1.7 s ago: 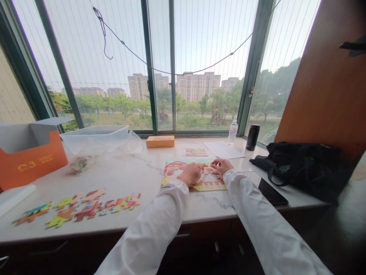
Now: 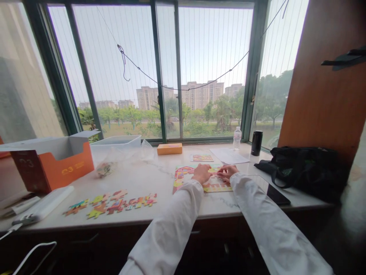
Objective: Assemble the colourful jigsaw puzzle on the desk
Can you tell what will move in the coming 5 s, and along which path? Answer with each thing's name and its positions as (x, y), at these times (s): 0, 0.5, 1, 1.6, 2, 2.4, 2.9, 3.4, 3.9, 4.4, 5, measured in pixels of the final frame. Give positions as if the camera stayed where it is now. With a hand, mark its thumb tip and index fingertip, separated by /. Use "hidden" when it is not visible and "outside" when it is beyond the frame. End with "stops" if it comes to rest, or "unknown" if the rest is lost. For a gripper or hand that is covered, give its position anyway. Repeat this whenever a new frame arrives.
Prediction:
salmon and cream jigsaw piece: (119, 195) (119, 197) (119, 198) (127, 190) (171, 176) (216, 174) (220, 181) (219, 180) (219, 180) (220, 180) (218, 177)
left hand: (213, 175)/(211, 170) (141, 180)/(143, 176) (112, 204)/(114, 196) (119, 199)/(123, 189) (166, 183)/(171, 174) (215, 180)/(217, 178) (217, 183)/(220, 181) (216, 184)/(219, 183) (216, 183)/(218, 183) (216, 182)/(219, 183) (206, 179)/(217, 179)
right hand: (217, 173)/(219, 174) (170, 180)/(174, 181) (122, 203)/(127, 194) (129, 196)/(133, 187) (174, 181)/(175, 173) (220, 179)/(217, 175) (222, 179)/(220, 178) (221, 180)/(221, 178) (220, 180)/(220, 178) (221, 181)/(220, 178) (223, 175)/(222, 174)

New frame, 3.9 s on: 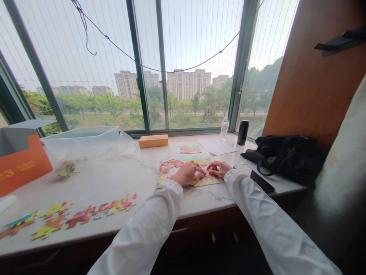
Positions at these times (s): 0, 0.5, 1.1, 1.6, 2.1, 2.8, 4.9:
left hand: (203, 176)/(205, 175) (203, 175)/(206, 176) (193, 173)/(205, 172) (195, 173)/(205, 172) (196, 175)/(206, 174) (201, 178)/(205, 180) (49, 221)/(65, 201)
right hand: (208, 172)/(208, 170) (208, 173)/(207, 170) (210, 167)/(210, 166) (210, 170)/(209, 170) (209, 171)/(209, 172) (208, 171)/(208, 172) (74, 209)/(78, 205)

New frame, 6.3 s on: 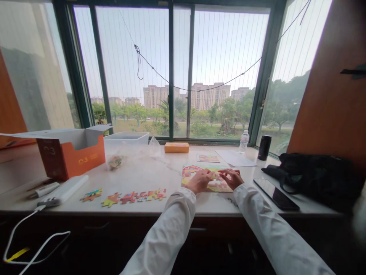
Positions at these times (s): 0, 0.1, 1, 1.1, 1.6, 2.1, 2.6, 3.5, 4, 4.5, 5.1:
left hand: (212, 189)/(215, 176) (212, 189)/(215, 178) (210, 187)/(215, 183) (211, 187)/(216, 184) (211, 188)/(215, 184) (212, 188)/(216, 184) (209, 186)/(213, 185) (207, 185)/(212, 185) stops
right hand: (220, 175)/(218, 173) (221, 174)/(219, 173) (219, 179)/(219, 179) (219, 179)/(219, 180) (221, 176)/(220, 176) (219, 180)/(219, 178) (219, 180)/(219, 178) (222, 180)/(219, 182) (223, 178)/(219, 179) (223, 178)/(219, 181) (221, 179)/(218, 182)

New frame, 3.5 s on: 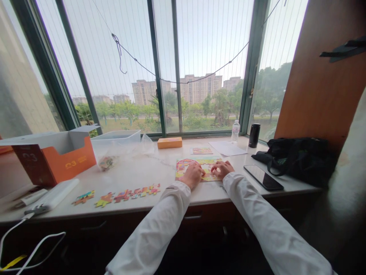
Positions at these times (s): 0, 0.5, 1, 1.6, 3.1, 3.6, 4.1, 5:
teal and orange jigsaw piece: (83, 198) (83, 198) (83, 198) (83, 198) (83, 202) (86, 197) (109, 178) (184, 167)
left hand: (200, 176)/(204, 176) (200, 175)/(204, 174) (200, 176)/(203, 174) (200, 175)/(203, 175) (83, 206)/(87, 197) (83, 200)/(86, 192) (101, 186)/(108, 173) (181, 173)/(182, 163)
right hand: (214, 170)/(212, 172) (215, 168)/(211, 170) (215, 169)/(211, 172) (213, 170)/(210, 173) (104, 195)/(108, 190) (91, 200)/(97, 190) (110, 188)/(113, 176) (187, 175)/(185, 165)

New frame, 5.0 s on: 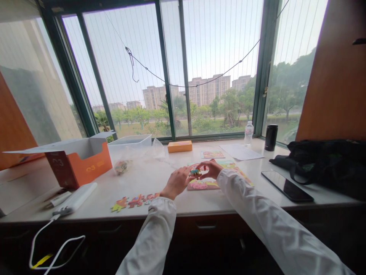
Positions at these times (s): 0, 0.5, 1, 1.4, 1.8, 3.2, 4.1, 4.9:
teal and orange jigsaw piece: (196, 173) (210, 178) (211, 179) (211, 178) (212, 177) (209, 178) stops
yellow-green and orange jigsaw piece: (120, 205) (120, 205) (120, 205) (120, 205) (120, 205) (119, 209) (169, 178) (203, 180)
right hand: (199, 180)/(197, 170) (215, 180)/(213, 176) (213, 179)/(212, 178) (213, 179)/(212, 177) (215, 177)/(212, 174) (157, 197)/(157, 195) (172, 184)/(170, 177) (205, 180)/(203, 178)

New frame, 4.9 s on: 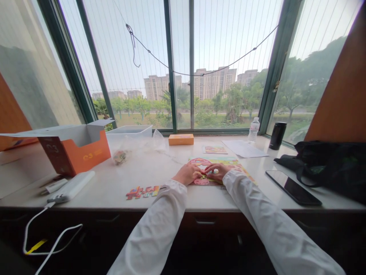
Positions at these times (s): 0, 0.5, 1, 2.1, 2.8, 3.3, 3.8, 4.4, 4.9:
red patterned jigsaw piece: (136, 193) (136, 193) (136, 193) (136, 193) (129, 190) (180, 164) (200, 166) stops
left hand: (201, 175)/(205, 175) (202, 175)/(204, 174) (198, 171)/(202, 170) (132, 185)/(133, 180) (126, 193)/(128, 184) (179, 167)/(180, 160) (200, 170)/(203, 163) (199, 169)/(201, 169) (197, 165)/(200, 163)
right hand: (207, 176)/(204, 173) (206, 175)/(205, 175) (208, 168)/(206, 168) (199, 170)/(197, 171) (134, 198)/(135, 188) (184, 169)/(184, 163) (204, 170)/(202, 167) (203, 170)/(202, 169) (204, 165)/(203, 165)

